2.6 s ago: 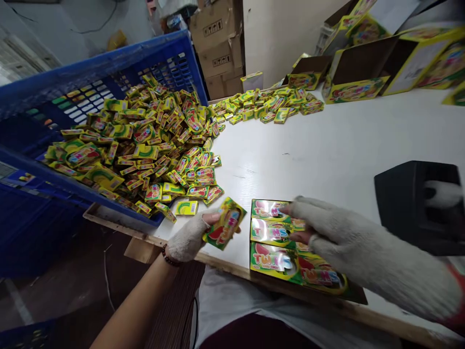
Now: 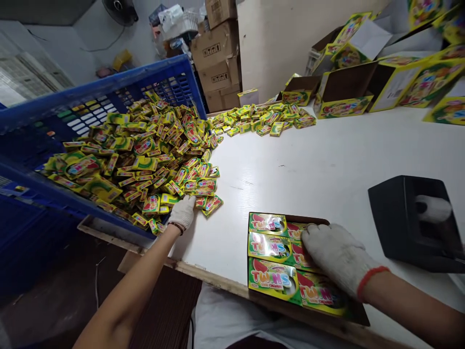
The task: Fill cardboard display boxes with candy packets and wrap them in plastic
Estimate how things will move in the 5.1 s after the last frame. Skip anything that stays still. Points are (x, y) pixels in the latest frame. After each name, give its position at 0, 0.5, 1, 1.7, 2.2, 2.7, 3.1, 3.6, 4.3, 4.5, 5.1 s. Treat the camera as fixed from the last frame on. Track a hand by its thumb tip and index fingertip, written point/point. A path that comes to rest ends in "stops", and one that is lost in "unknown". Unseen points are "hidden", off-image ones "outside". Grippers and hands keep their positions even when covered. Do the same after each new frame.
yellow-green candy packet: (195, 202) (284, 225) (300, 257) (316, 289) (325, 296) stops
yellow-green candy packet: (212, 206) (212, 206) (215, 205) (230, 196) (291, 216) (304, 236) (313, 250) (313, 253) (313, 259) stops
yellow-green candy packet: hidden hidden hidden hidden hidden hidden hidden (268, 203) (328, 211) (311, 220) (299, 229)
left hand: (190, 206)/(196, 202) (280, 238)/(288, 235) (220, 209)/(217, 205) (226, 209)/(217, 198) (276, 236)/(265, 211) (279, 238)/(271, 205) (206, 191)/(205, 186) (256, 202)/(251, 200) (286, 228)/(286, 221) (267, 225)/(267, 215) (285, 267)/(277, 232)
right hand: (318, 242)/(308, 242) (290, 230)/(281, 192) unknown

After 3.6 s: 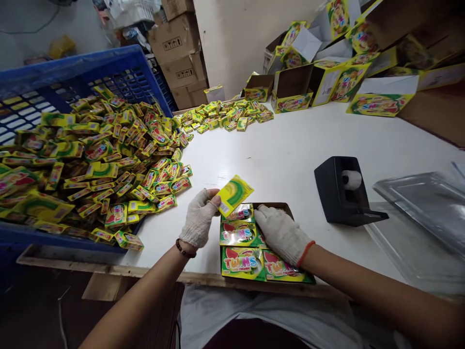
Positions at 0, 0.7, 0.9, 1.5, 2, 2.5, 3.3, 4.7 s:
yellow-green candy packet: (234, 195) (280, 195) (271, 205) (264, 214) hidden hidden hidden hidden
yellow-green candy packet: (166, 204) (166, 204) (166, 204) (166, 204) (165, 204) (249, 207) (274, 263) (286, 266)
yellow-green candy packet: (181, 185) (181, 185) (181, 185) (181, 185) (181, 185) (181, 185) (202, 188) (272, 232)
left hand: (222, 196)/(220, 194) (250, 215)/(250, 210) (235, 216)/(235, 207) (253, 250)/(246, 221) (166, 210)/(167, 203) (239, 220)/(234, 198) (203, 198)/(194, 188) unknown
right hand: (261, 223)/(256, 222) (276, 192)/(270, 187) (274, 199)/(265, 195) (268, 217)/(261, 213) (269, 220)/(256, 217) (253, 207)/(251, 196) (272, 259)/(262, 254) (264, 228)/(255, 222)

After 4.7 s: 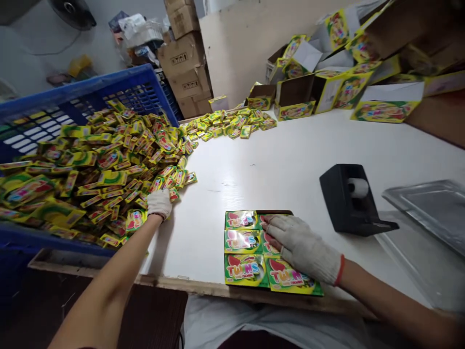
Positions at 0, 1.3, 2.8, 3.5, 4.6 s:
right hand: (269, 236)/(261, 230) (263, 215)/(256, 214) unknown

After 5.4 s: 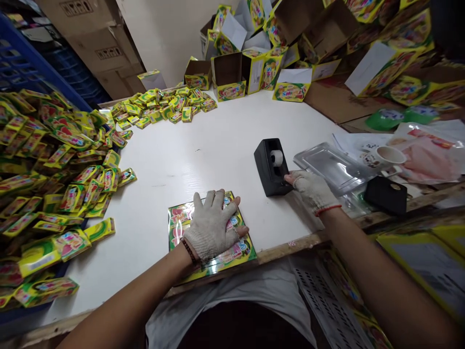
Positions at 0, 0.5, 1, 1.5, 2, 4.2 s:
cardboard candy display box: (209, 236) (209, 236) (209, 236) (209, 236) (210, 235) (213, 186)
clear plastic lid: (209, 234) (209, 236) (211, 235) (211, 234) (210, 233) (213, 183)
strip of clear tape: (288, 180) (295, 199) (253, 215) (241, 212) hidden hidden
left hand: (246, 230)/(237, 200) (247, 237)/(237, 200) (251, 241)/(238, 200) (234, 220)/(237, 200) (225, 287)/(233, 241) (208, 219)/(216, 217)
right hand: (282, 176)/(281, 181) (292, 199)/(295, 210) (255, 219)/(267, 226) (239, 222)/(250, 221) (248, 233)/(240, 213) (262, 210)/(267, 218)

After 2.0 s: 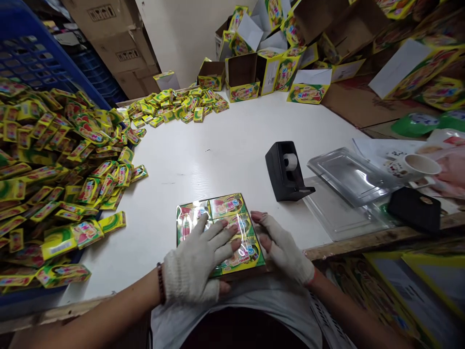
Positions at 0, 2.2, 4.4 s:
cardboard candy display box: (218, 236) (224, 187) (220, 182)
clear plastic lid: (218, 234) (223, 184) (220, 179)
left hand: (231, 290)/(242, 244) (217, 219)/(224, 218) (215, 216)/(224, 213)
right hand: (257, 237)/(249, 216) (273, 215)/(277, 223) (308, 192)/(308, 194)

